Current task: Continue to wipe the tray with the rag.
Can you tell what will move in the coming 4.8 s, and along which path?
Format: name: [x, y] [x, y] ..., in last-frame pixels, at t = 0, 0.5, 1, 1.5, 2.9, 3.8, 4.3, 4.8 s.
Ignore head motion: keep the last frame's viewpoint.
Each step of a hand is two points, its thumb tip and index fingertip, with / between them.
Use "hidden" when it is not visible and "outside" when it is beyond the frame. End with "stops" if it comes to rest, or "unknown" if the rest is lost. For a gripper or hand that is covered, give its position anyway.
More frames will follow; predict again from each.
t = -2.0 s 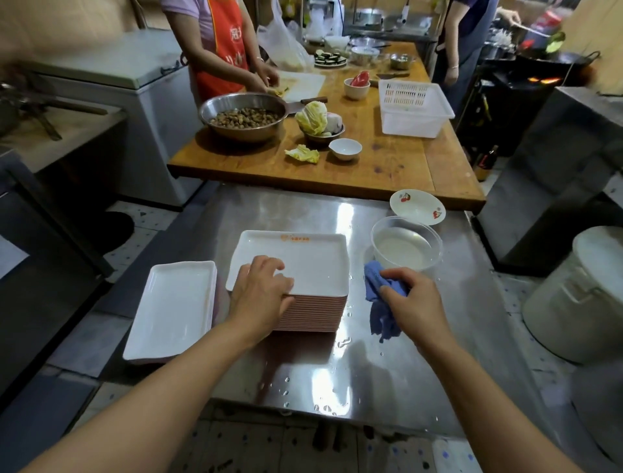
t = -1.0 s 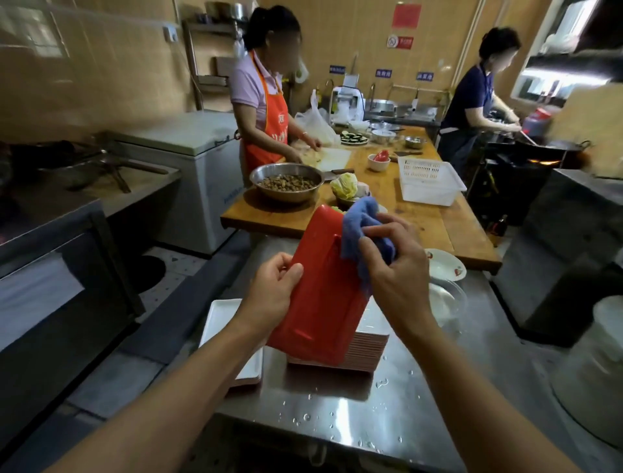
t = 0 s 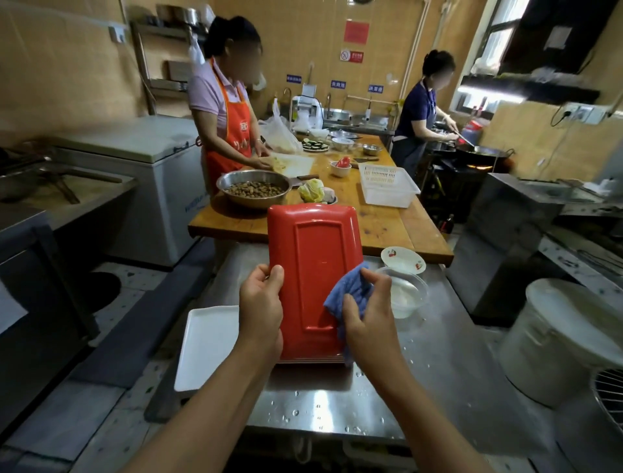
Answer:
blue rag: [348, 295] [411, 296] [359, 248] [391, 249] [312, 282] [282, 323] [302, 324] [304, 293]
red and white rectangular tray: [314, 283] [366, 292] [366, 292] [336, 270] [252, 303] [206, 339] [211, 345] [212, 340]
left hand: [278, 264]/[288, 270] [356, 255]/[337, 222] [361, 278]/[353, 241] [312, 259]/[309, 241] [204, 289]/[211, 281] [207, 386]/[219, 365] [225, 381]/[230, 358] [255, 331]/[248, 319]
right hand: [344, 293]/[355, 275] [402, 305]/[409, 269] [361, 255]/[353, 222] [395, 262]/[385, 233] [315, 273]/[309, 279] [283, 303]/[276, 303] [308, 304]/[305, 299] [307, 283]/[307, 285]

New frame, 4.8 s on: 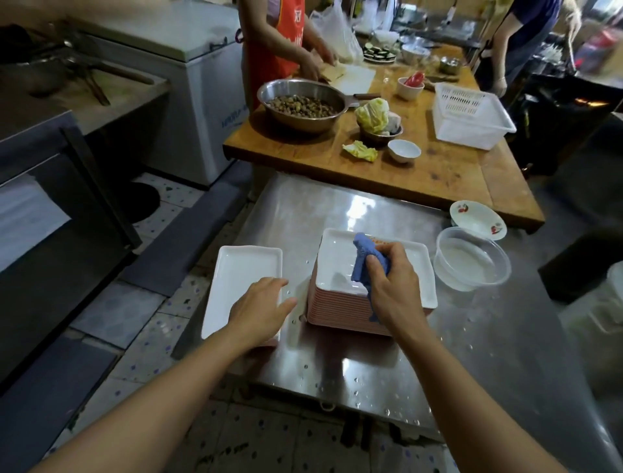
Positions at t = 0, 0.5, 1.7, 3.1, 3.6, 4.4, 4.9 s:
blue rag: [366, 261] [339, 243] [396, 276] [347, 278] [421, 295] [480, 321] [494, 272]
red and white rectangular tray: [375, 267] [375, 267] [375, 267] [375, 267] [375, 267] [380, 273] [402, 262]
left hand: [295, 293]/[287, 275] [315, 285]/[320, 256] [317, 278]/[321, 257] [321, 271]/[322, 253] [316, 273]/[320, 258] [364, 309]/[378, 306] [388, 244]/[387, 249]
right hand: [372, 249]/[371, 252] [335, 253]/[331, 234] [405, 291]/[392, 286] [344, 305]/[332, 285] [434, 313]/[428, 304] [494, 315]/[479, 312] [509, 264]/[496, 250]

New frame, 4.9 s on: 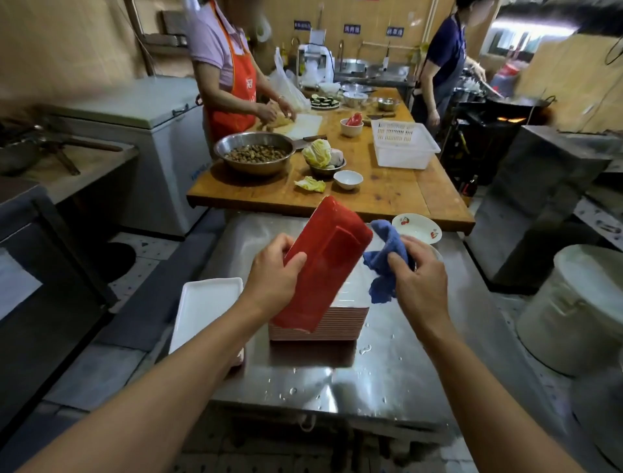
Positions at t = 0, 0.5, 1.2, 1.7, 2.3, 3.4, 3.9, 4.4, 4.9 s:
blue rag: [386, 259] [298, 251] [367, 257] [407, 295] [389, 244] [403, 263] [299, 264] [310, 270] [289, 300]
red and white rectangular tray: [319, 263] [292, 314] [334, 275] [358, 267] [378, 285] [344, 256] [317, 270] [244, 292] [171, 285]
left hand: [303, 250]/[302, 254] [274, 284]/[273, 287] [303, 252]/[304, 254] [330, 250]/[304, 231] [371, 272]/[366, 224] [315, 244]/[311, 243] [274, 256]/[282, 245] [183, 281]/[192, 270] [147, 283]/[144, 266]
right hand: [393, 251]/[384, 242] [295, 245]/[295, 215] [366, 266]/[365, 255] [396, 292]/[413, 257] [391, 250]/[375, 208] [379, 293]/[382, 249] [289, 281]/[287, 234] [311, 264]/[304, 265] [294, 291]/[285, 280]

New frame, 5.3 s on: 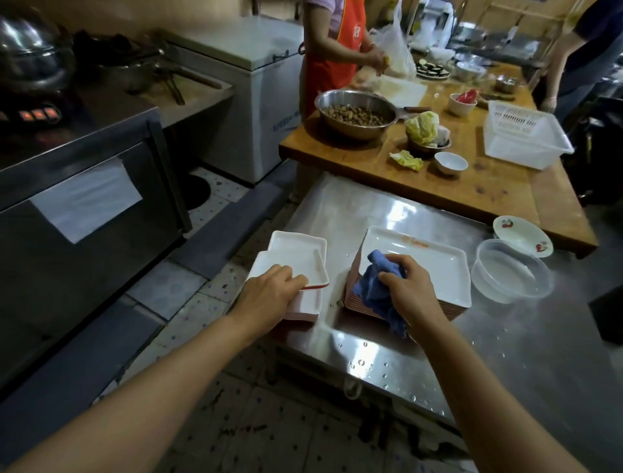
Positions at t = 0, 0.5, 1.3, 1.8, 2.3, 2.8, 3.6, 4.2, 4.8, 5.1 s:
blue rag: [379, 288] [380, 292] [423, 255] [490, 261] [551, 272] [610, 290] [583, 283] [479, 271] [438, 261] [393, 237]
red and white rectangular tray: [292, 261] [289, 278] [294, 266] stops
red and white rectangular tray: [416, 266] [416, 266] [416, 266] [419, 256] [462, 228] [552, 204] [534, 220] [422, 252] [408, 253] [416, 255]
left hand: [289, 290]/[295, 290] [273, 341]/[288, 317] [354, 257]/[344, 250] [362, 249]/[361, 254] [402, 228]/[401, 211] [506, 204]/[512, 179] [469, 218]/[471, 197] [364, 249]/[363, 234] [363, 251]/[365, 241] [362, 253]/[364, 241]
right hand: [387, 274]/[379, 259] [388, 276]/[383, 264] [432, 240]/[427, 234] [504, 242]/[500, 233] [572, 255]/[570, 245] outside [595, 272]/[592, 259] [488, 259]/[483, 243] [438, 270]/[433, 268] [389, 252]/[392, 233]

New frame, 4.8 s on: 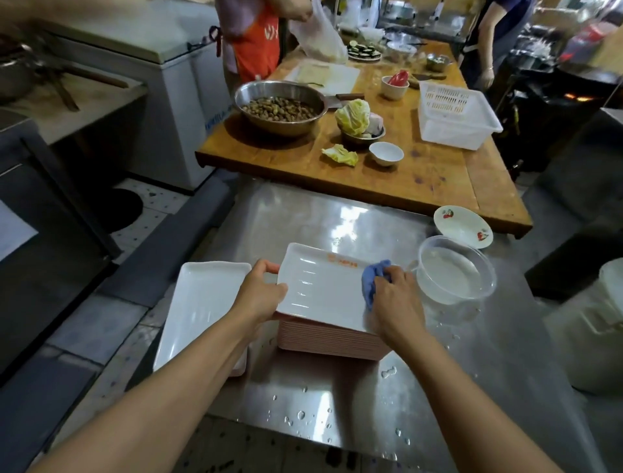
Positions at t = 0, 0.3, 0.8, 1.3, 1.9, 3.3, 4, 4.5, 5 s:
blue rag: [374, 281] [320, 260] [288, 295] [371, 316] [444, 251] [555, 243] [502, 272] [451, 265] [421, 207]
red and white rectangular tray: [331, 288] [339, 288] [343, 291] [349, 291] [375, 281] [493, 278] [446, 299] [409, 274] [411, 284]
left hand: [283, 285]/[284, 273] [283, 288]/[284, 273] [277, 270]/[284, 273] [289, 289]/[290, 265] [292, 238]/[302, 218] [343, 212]/[355, 241] [393, 232]/[384, 232] [375, 237]/[356, 204] [396, 258]/[374, 200]
right hand: [375, 292]/[369, 289] [317, 280]/[319, 256] [303, 308]/[283, 293] [389, 342]/[376, 329] [453, 251]/[447, 247] [561, 238]/[557, 242] [480, 275]/[509, 281] [451, 275]/[459, 254] [424, 176]/[442, 116]

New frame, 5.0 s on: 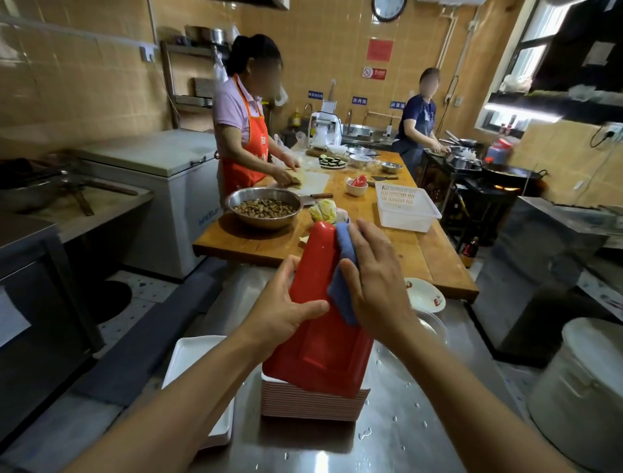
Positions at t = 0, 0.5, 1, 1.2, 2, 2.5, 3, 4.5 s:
blue rag: [344, 273] [328, 269] [366, 314] [381, 319] [338, 279] [382, 307] [320, 320] [266, 347]
red and white rectangular tray: [326, 310] [321, 312] [337, 279] [341, 285] [354, 317] [318, 302] [327, 302] [188, 362]
left hand: [331, 305]/[318, 271] [333, 307]/[315, 275] [340, 277]/[311, 243] [345, 290]/[318, 256] [336, 302]/[337, 259] [296, 294]/[293, 264] [289, 291]/[289, 291] [190, 378]/[194, 370]
right hand: [339, 255]/[350, 222] [329, 249]/[331, 219] [356, 293]/[389, 258] [363, 296]/[390, 263] [330, 264]/[327, 225] [377, 292]/[378, 255] [304, 335]/[310, 296] [262, 317]/[265, 319]

